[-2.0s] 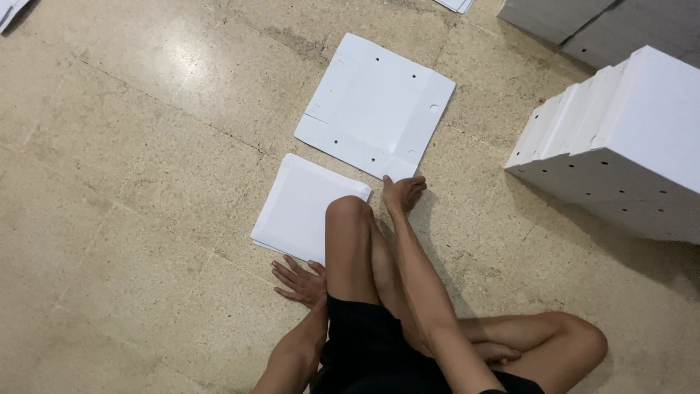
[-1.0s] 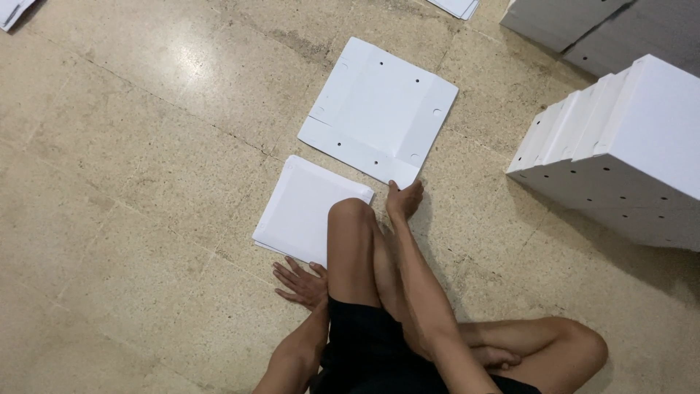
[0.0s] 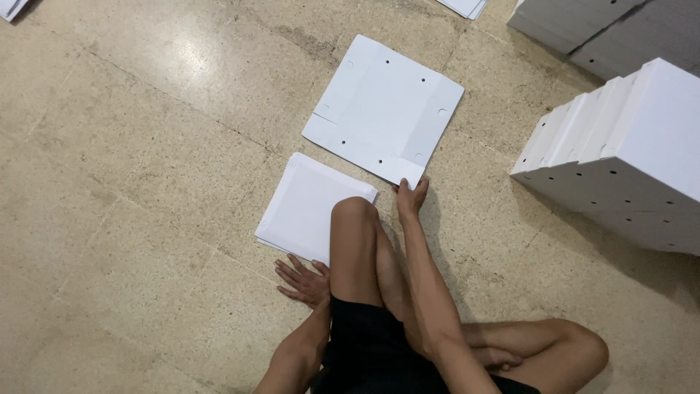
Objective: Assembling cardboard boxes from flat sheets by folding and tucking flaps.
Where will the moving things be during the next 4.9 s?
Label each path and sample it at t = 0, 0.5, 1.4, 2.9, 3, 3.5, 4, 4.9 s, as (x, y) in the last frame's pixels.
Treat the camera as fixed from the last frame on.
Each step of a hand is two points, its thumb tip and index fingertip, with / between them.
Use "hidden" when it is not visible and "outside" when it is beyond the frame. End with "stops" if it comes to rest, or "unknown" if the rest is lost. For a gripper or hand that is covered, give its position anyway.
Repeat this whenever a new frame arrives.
white and grey cardboard box sheet: (383, 112) (383, 111) (386, 112) (426, 68) (437, 60) (472, 147) (522, 305) (486, 243)
left hand: (312, 263)/(290, 255) (314, 263)/(291, 255) (315, 263)/(292, 255) (318, 262)/(294, 254) (317, 262)/(294, 254) (312, 263)/(290, 256) (305, 259)/(283, 253) (432, 261)/(437, 237)
right hand: (404, 178)/(417, 176) (407, 178)/(427, 166) (402, 179)/(419, 164) (473, 89)/(470, 84) (469, 73)/(465, 70) (518, 193)/(511, 185) (555, 331)/(535, 322) (565, 282)/(555, 269)

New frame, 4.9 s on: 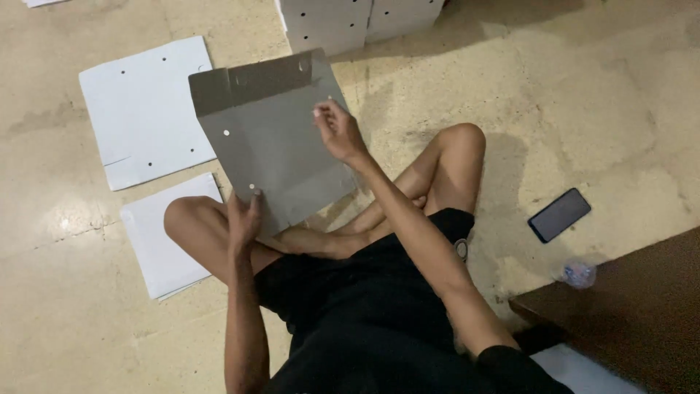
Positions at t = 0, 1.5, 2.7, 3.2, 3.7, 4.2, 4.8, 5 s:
white and grey cardboard box sheet: (273, 142) (285, 147) (292, 134) (269, 156) (283, 152) (278, 149) (287, 137) (281, 137)
left hand: (259, 195)/(247, 176) (249, 191)/(235, 182) (197, 185)/(206, 186) (248, 187)/(225, 193) (253, 194)/(238, 175) (234, 172)/(227, 176) (274, 166)/(265, 151) (281, 167)/(270, 152)
right hand: (316, 111)/(316, 108) (346, 159)/(354, 144) (351, 170)/(358, 166) (303, 216)/(312, 213) (354, 156)/(381, 155) (342, 160)/(347, 143) (330, 170)/(334, 140) (310, 166)/(314, 137)

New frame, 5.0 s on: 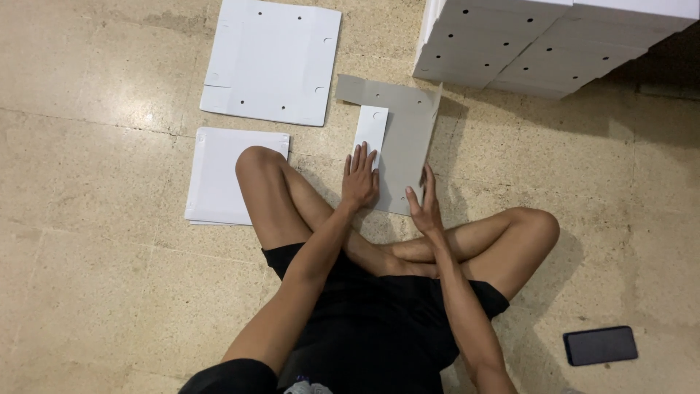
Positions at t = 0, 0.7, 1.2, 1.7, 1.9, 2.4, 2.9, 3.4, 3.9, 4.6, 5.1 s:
left hand: (377, 169)/(375, 151) (377, 161)/(380, 138) (378, 163)/(382, 139) (377, 158)/(377, 150) (379, 162)/(380, 148) (380, 149)/(384, 123) (379, 129)/(386, 119) (372, 118)/(357, 118) (373, 120)/(375, 96) (382, 121)/(388, 93) (388, 122)/(382, 90)
right hand: (407, 186)/(425, 162) (389, 165)/(403, 145) (399, 163)/(405, 142) (400, 166)/(406, 143) (400, 167)/(406, 144) (405, 152)/(409, 133) (405, 134)/(411, 116) (411, 121)/(422, 111) (412, 118)/(430, 110) (402, 114)/(413, 96) (400, 111)/(415, 92)

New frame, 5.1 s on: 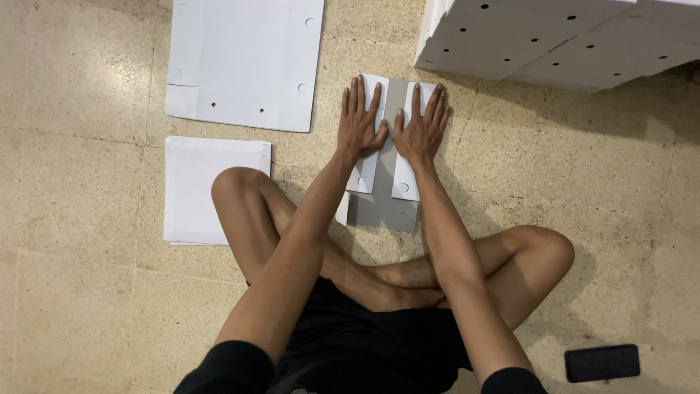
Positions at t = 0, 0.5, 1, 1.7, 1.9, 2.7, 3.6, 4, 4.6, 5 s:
white and grey cardboard box sheet: (388, 153) (389, 152) (389, 157) (389, 157) (390, 157) (390, 159) (391, 180) (396, 184) (389, 176) (387, 179)
left hand: (384, 123)/(378, 84) (390, 119)/(379, 84) (391, 125)/(379, 89) (388, 126)/(375, 81) (376, 115)/(374, 77) (355, 104)/(359, 61) (350, 130)/(353, 111) (354, 140)/(355, 121) (356, 124)/(361, 112) (357, 123)/(359, 116)
right hand: (399, 111)/(417, 86) (398, 109)/(419, 85) (399, 115)/(419, 90) (401, 121)/(435, 87) (408, 125)/(439, 83) (437, 125)/(447, 86) (426, 100)/(421, 97) (418, 124)/(420, 106) (424, 136)/(424, 111) (422, 137)/(424, 121)

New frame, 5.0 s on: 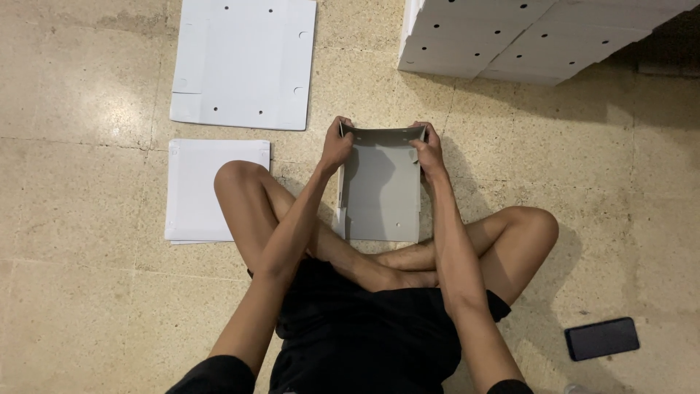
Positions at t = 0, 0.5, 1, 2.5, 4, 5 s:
left hand: (351, 135)/(352, 128) (354, 136)/(350, 129) (369, 134)/(368, 126) (423, 146)/(421, 135) (423, 143)/(414, 135) (412, 143)/(416, 141)
right hand: (410, 143)/(410, 129) (407, 141)/(410, 134) (406, 133)/(408, 131) (424, 120)/(416, 117) (424, 120)/(421, 117) (434, 139)/(428, 147)

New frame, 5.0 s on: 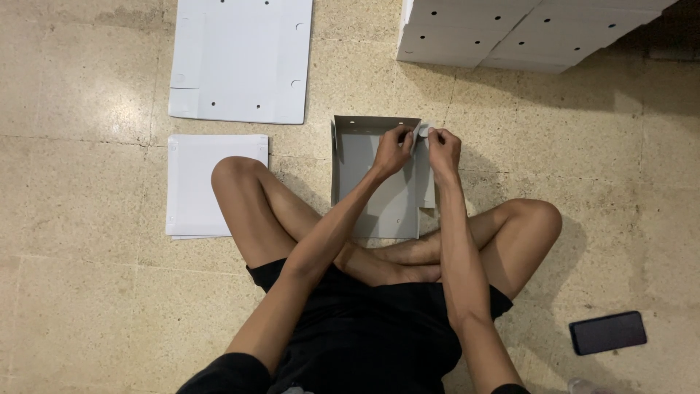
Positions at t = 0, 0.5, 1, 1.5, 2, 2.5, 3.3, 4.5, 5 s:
white and grey cardboard box sheet: (378, 177) (379, 178) (377, 169) (385, 165) (381, 166) (364, 162) (373, 155) stops
left hand: (410, 135)/(414, 132) (421, 143)/(422, 134) (426, 142)/(422, 123) (438, 175)/(446, 164) (388, 219)/(394, 220) (337, 195)/(330, 175) (334, 175)/(325, 149) (397, 204)/(408, 193) (399, 204)/(408, 191)
right hand: (433, 130)/(426, 138) (434, 130)/(428, 139) (426, 124)/(417, 142) (464, 140)/(466, 140) (456, 148)/(462, 133) (423, 186)/(423, 183) (412, 192)/(413, 196) (415, 193)/(415, 200) (420, 194)/(414, 202)

